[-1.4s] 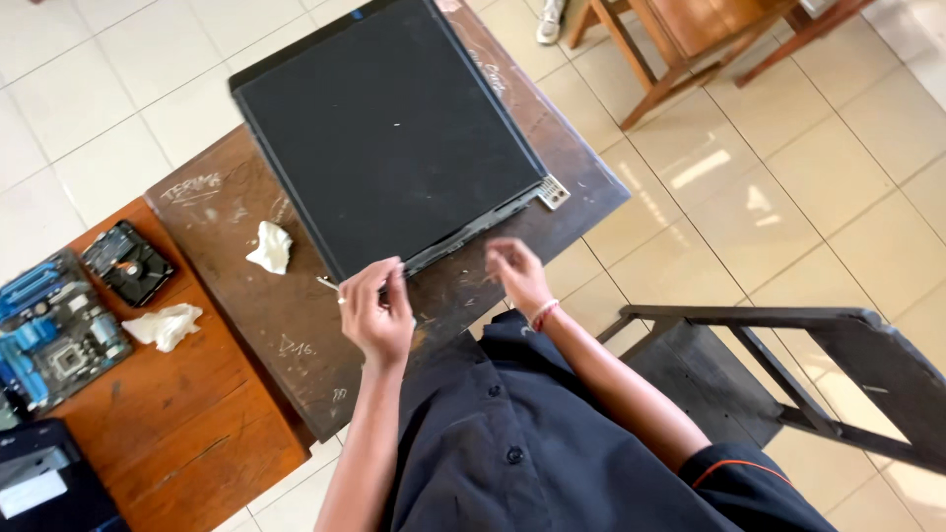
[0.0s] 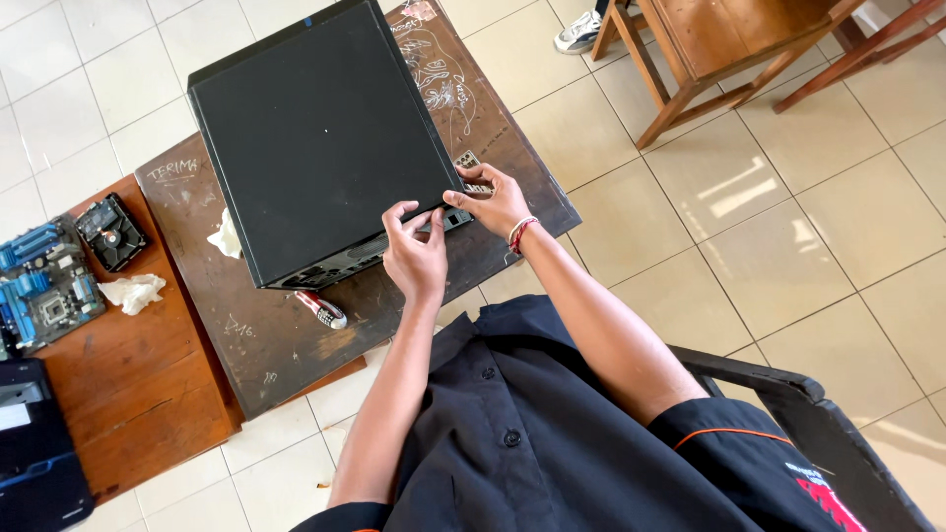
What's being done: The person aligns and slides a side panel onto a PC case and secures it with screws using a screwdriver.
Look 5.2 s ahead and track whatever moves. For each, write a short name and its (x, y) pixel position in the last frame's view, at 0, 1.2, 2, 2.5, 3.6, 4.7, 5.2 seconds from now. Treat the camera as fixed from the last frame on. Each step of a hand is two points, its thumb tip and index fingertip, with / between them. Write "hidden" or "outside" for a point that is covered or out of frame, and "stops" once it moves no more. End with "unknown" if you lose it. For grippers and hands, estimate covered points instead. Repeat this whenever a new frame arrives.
left hand: (438, 213)/(415, 208) (436, 209)/(412, 210) (364, 255)/(359, 257) (366, 278)/(363, 276) (370, 301)/(370, 303) (392, 283)/(394, 275) (442, 222)/(435, 214)
right hand: (445, 195)/(460, 173) (446, 196)/(464, 176) (453, 197)/(466, 170) (460, 210)/(476, 193) (474, 207)/(482, 178) (483, 213)/(440, 166) (487, 214)/(442, 168)

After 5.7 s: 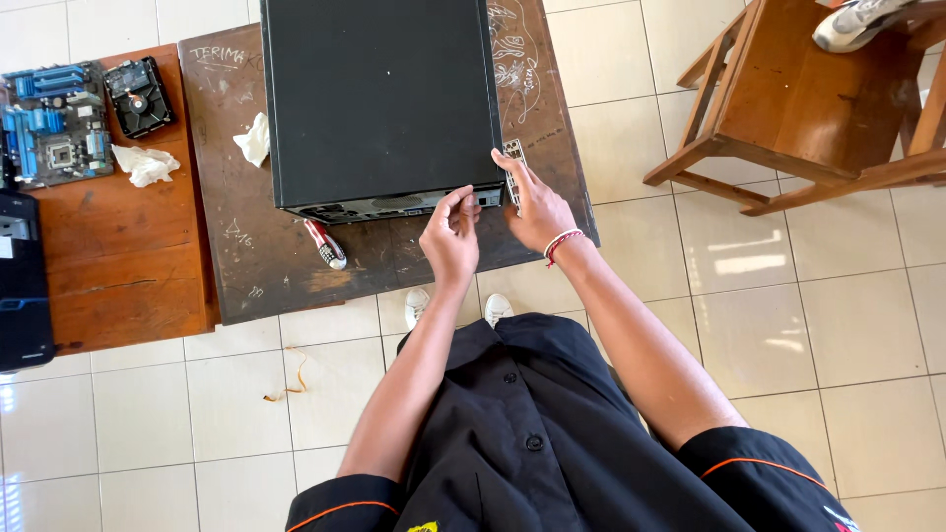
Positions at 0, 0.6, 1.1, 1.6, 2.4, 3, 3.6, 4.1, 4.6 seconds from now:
left hand: (467, 197)/(470, 191) (474, 193)/(457, 194) (473, 195)/(462, 198) (476, 194)/(459, 198) (475, 193)/(454, 195) (474, 191)/(446, 198) (475, 194)/(450, 199) (297, 251)/(284, 256) (319, 238)/(309, 237)
right hand: (515, 212)/(492, 158) (514, 213)/(492, 161) (510, 211)/(493, 164) (509, 212)/(493, 166) (482, 191)/(483, 177) (479, 191)/(478, 177) (478, 189)/(476, 183) stops

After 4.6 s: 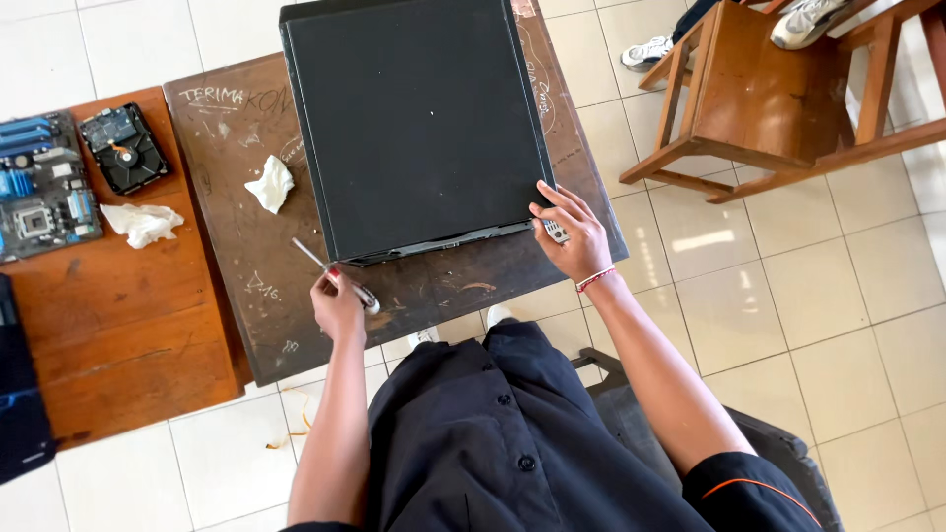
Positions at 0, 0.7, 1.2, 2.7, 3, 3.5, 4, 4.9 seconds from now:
screwdriver with red, white and black handle: (334, 275) (444, 314) (530, 289) (546, 287) stops
left hand: (347, 277)/(332, 277) (434, 336)/(427, 320) (535, 305)/(524, 281) (555, 304)/(564, 311) (558, 303)/(530, 302) (562, 293)/(542, 304) (552, 295)/(530, 304) (572, 296)/(550, 305)
right hand: (535, 218)/(528, 212) (541, 214)/(535, 209) (539, 215)/(534, 210) (536, 264)/(528, 264) (535, 268)/(523, 263) (538, 275)/(523, 267) (538, 272)/(521, 264) (530, 239)/(523, 239)

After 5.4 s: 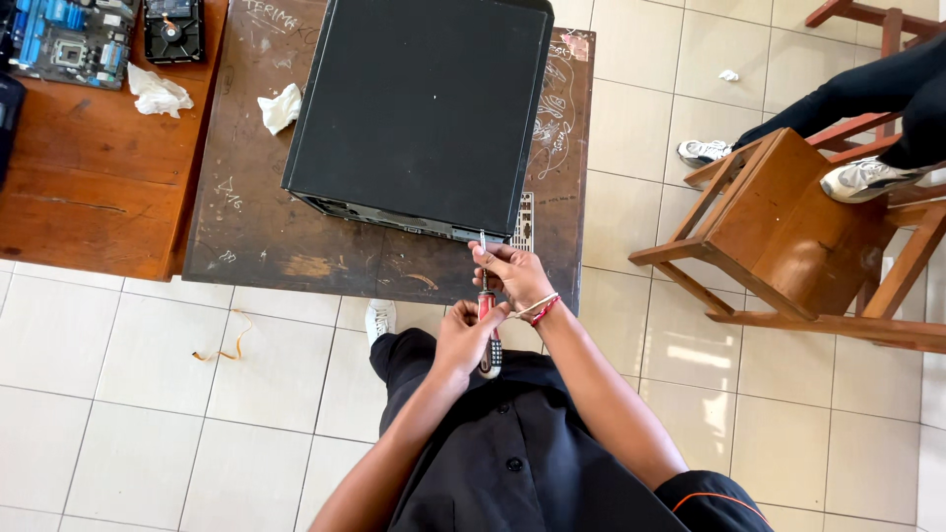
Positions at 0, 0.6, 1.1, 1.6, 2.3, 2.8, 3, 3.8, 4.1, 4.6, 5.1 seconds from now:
screwdriver with red, white and black handle: (486, 301) (470, 297) (452, 289) (434, 309) (402, 328) (363, 321) (326, 328) (239, 240) (259, 197) (275, 161) (274, 203)
left hand: (511, 307)/(490, 318) (486, 309)/(463, 309) (462, 305)/(449, 301) (443, 319)/(433, 316) (411, 340)/(400, 337) (383, 329)/(380, 335) (347, 338)/(348, 345) (235, 252)/(233, 248) (258, 210)/(243, 195) (305, 175)/(313, 166) (268, 178)/(270, 178)
right hand: (473, 251)/(473, 247) (474, 244)/(470, 240) (482, 236)/(470, 231) (488, 235)/(482, 234) (484, 237)/(479, 235) (453, 265)/(458, 256) (406, 281)/(407, 257) (405, 261)/(404, 259) (404, 259)/(401, 251) (353, 229)/(340, 220) (320, 190)/(304, 169)

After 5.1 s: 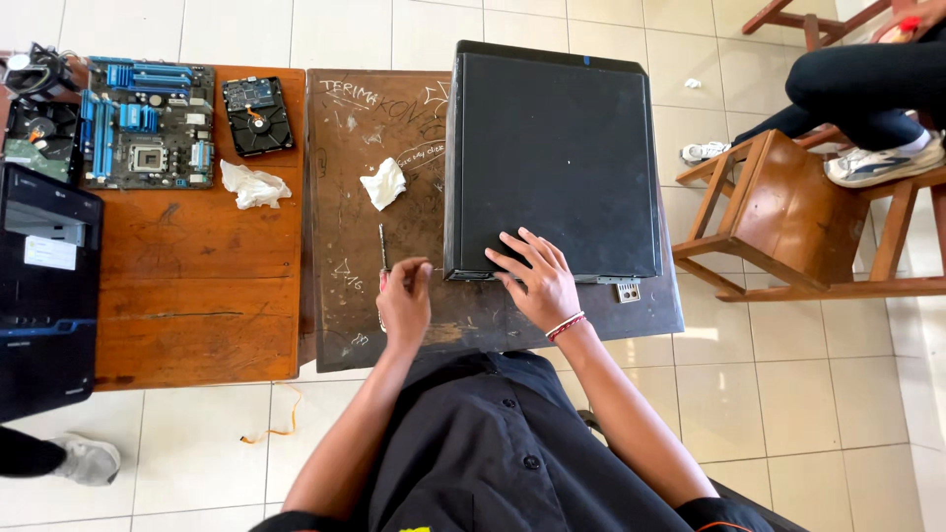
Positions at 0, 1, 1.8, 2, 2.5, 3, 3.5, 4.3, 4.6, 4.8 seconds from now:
screwdriver with red, white and black handle: (384, 273) (384, 273) (384, 273) (384, 273) (384, 273) (384, 273) (384, 273) (414, 326) (460, 339) (464, 334)
left hand: (425, 263)/(423, 261) (481, 285)/(480, 282) (487, 281)/(486, 280) (484, 280)/(483, 279) (482, 282)/(479, 281) (480, 276)/(460, 270) (480, 277)/(458, 268) (414, 341)/(420, 340) (462, 363)/(463, 351) (470, 360)/(470, 347)

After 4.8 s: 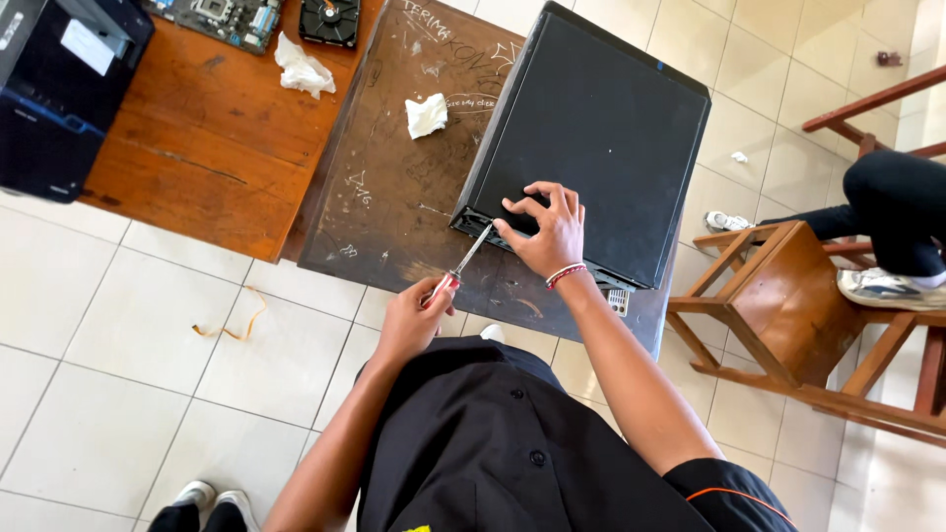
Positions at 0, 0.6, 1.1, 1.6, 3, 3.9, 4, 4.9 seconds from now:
left hand: (450, 294)/(454, 285) (455, 295)/(457, 290) (462, 300)/(463, 293) (454, 295)/(444, 295) (459, 292)/(443, 294) (469, 299)/(469, 293) (470, 303)/(455, 289) (459, 298)/(445, 278)
right hand: (499, 225)/(508, 212) (498, 224)/(509, 213) (499, 225)/(508, 213) (470, 268)/(471, 259) (469, 254)/(460, 247) (472, 247)/(462, 241) (471, 245)/(460, 238) (473, 237)/(466, 235)

